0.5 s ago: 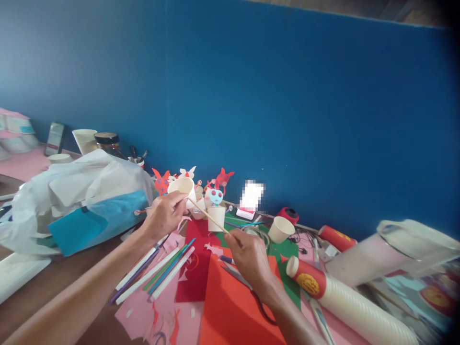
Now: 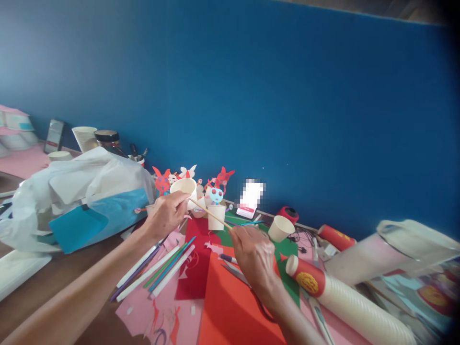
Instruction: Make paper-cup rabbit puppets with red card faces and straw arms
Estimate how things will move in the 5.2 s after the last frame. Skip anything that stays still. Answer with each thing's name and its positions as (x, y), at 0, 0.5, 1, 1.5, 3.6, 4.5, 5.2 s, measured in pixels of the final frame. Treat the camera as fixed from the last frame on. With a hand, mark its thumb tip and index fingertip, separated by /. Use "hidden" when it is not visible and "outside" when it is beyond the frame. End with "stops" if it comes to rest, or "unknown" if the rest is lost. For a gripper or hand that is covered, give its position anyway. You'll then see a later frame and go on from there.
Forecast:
white paper cup: (184, 192) (188, 195) (203, 200) (205, 195) (200, 203) stops
thin wooden stick: (213, 215) (217, 220) (222, 223) (223, 215) (216, 218) stops
left hand: (187, 200)/(193, 199) (190, 205)/(198, 205) (206, 210)/(214, 205) (192, 196)/(194, 183) (193, 200)/(200, 201) (189, 202)/(195, 193) (192, 194)/(195, 187)
right hand: (233, 231)/(236, 243) (236, 232)/(237, 246) (233, 231)/(234, 244) (238, 229)/(233, 242) (231, 232)/(231, 237) (232, 239)/(229, 241) (228, 234)/(225, 240)

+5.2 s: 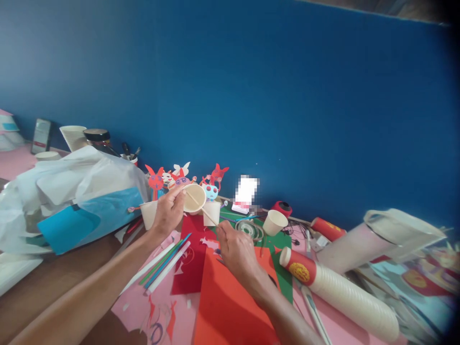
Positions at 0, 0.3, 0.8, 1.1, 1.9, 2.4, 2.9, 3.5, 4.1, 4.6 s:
right hand: (221, 229)/(219, 235) (212, 232)/(211, 244) (216, 235)/(213, 242) (212, 233)/(209, 245) (224, 233)/(219, 235) (216, 231)/(212, 241) (211, 233)/(210, 241) (223, 227)/(220, 237) (225, 225)/(222, 230) (221, 226)/(219, 235)

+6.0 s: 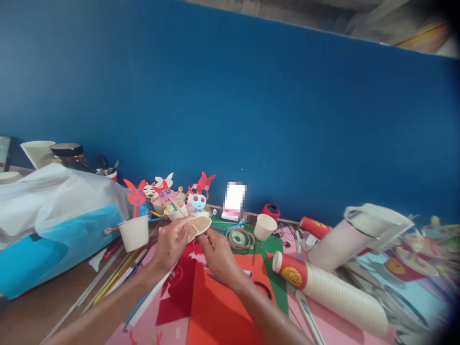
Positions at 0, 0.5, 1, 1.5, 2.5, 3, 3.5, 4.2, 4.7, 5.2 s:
white paper cup: (198, 226) (180, 211) (195, 225) (198, 227) (173, 218) hidden hidden (203, 235) (184, 222) (184, 220)
thin wooden stick: (183, 216) (217, 231) (206, 216) (211, 202) (218, 204) (203, 242) (185, 288) (185, 288) (166, 294) (173, 303)
left hand: (192, 221)/(197, 216) (168, 204)/(171, 203) (185, 215)/(190, 211) (198, 252)/(199, 219) (168, 228)/(184, 207) unknown
right hand: (202, 233)/(196, 241) (237, 238)/(239, 245) (205, 246)/(210, 217) (208, 249)/(198, 227) (228, 217)/(220, 223) (203, 256)/(200, 258) (216, 234)/(212, 238) (224, 228)/(218, 231) (198, 274)/(195, 272) (211, 278)/(205, 286)

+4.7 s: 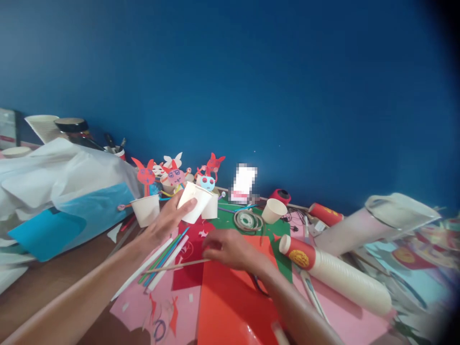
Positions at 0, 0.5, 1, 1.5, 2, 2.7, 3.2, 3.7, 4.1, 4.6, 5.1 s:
white paper cup: (194, 202) (194, 201) (207, 214) (218, 216) (201, 196) (200, 194) (199, 193) (194, 191) (188, 188) (189, 186) (201, 196)
thin wooden stick: (178, 265) (185, 273) (215, 207) (227, 202) (227, 203) (224, 209) (224, 209) (225, 211) (222, 215) (206, 238) (220, 229)
left hand: (199, 200)/(198, 190) (199, 201)/(200, 189) (213, 216)/(211, 205) (203, 213)/(205, 206) (195, 200)/(195, 201) (195, 199)/(197, 194) (194, 200)/(196, 196) (195, 201)/(199, 200) (190, 205)/(197, 201) (191, 209)/(200, 200) (194, 201)/(196, 190)
right hand: (208, 251)/(206, 249) (220, 255)/(215, 261) (208, 242)/(219, 214) (225, 231)/(223, 208) (243, 213)/(237, 220) (239, 215)/(239, 223) (241, 216)/(240, 222) (243, 217)/(241, 220) (238, 224)/(237, 231) (202, 268)/(201, 261) (232, 246)/(222, 252)

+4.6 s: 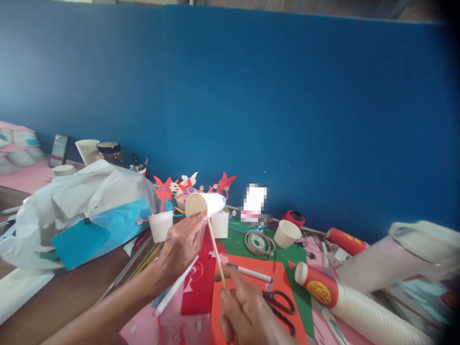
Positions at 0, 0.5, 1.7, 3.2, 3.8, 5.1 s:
white paper cup: (205, 205) (215, 215) (228, 239) (211, 210) (208, 207) (214, 212)
thin wooden stick: (218, 259) (232, 250) (247, 217) (227, 234) (230, 236) (223, 244)
left hand: (206, 227)/(214, 219) (208, 219)/(211, 208) (219, 234)/(224, 230) (208, 218)/(207, 210) (207, 225)/(208, 215) (209, 231)/(211, 221)
right hand: (216, 289)/(213, 283) (245, 269)/(235, 274) (240, 250)/(245, 228) (244, 245)/(247, 260) (245, 245)/(247, 261) (229, 252)/(233, 264)

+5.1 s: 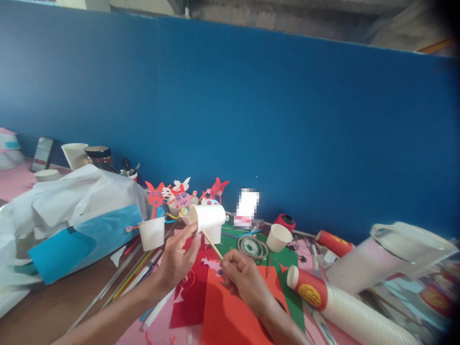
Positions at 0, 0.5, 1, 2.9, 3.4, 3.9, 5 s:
white paper cup: (207, 218) (212, 219) (209, 219) (197, 246) (200, 247) (212, 251) (198, 231)
thin wooden stick: (216, 250) (214, 253) (217, 267) (222, 312) stops
left hand: (201, 237)/(204, 227) (199, 228)/(203, 223) (203, 230)/(204, 225) (190, 251)/(199, 254) (199, 260)/(206, 227) (199, 262)/(218, 226) (192, 242)/(204, 216)
right hand: (221, 259)/(225, 270) (223, 259)/(220, 278) (218, 263)/(212, 277) outside outside outside (240, 270)/(236, 272)

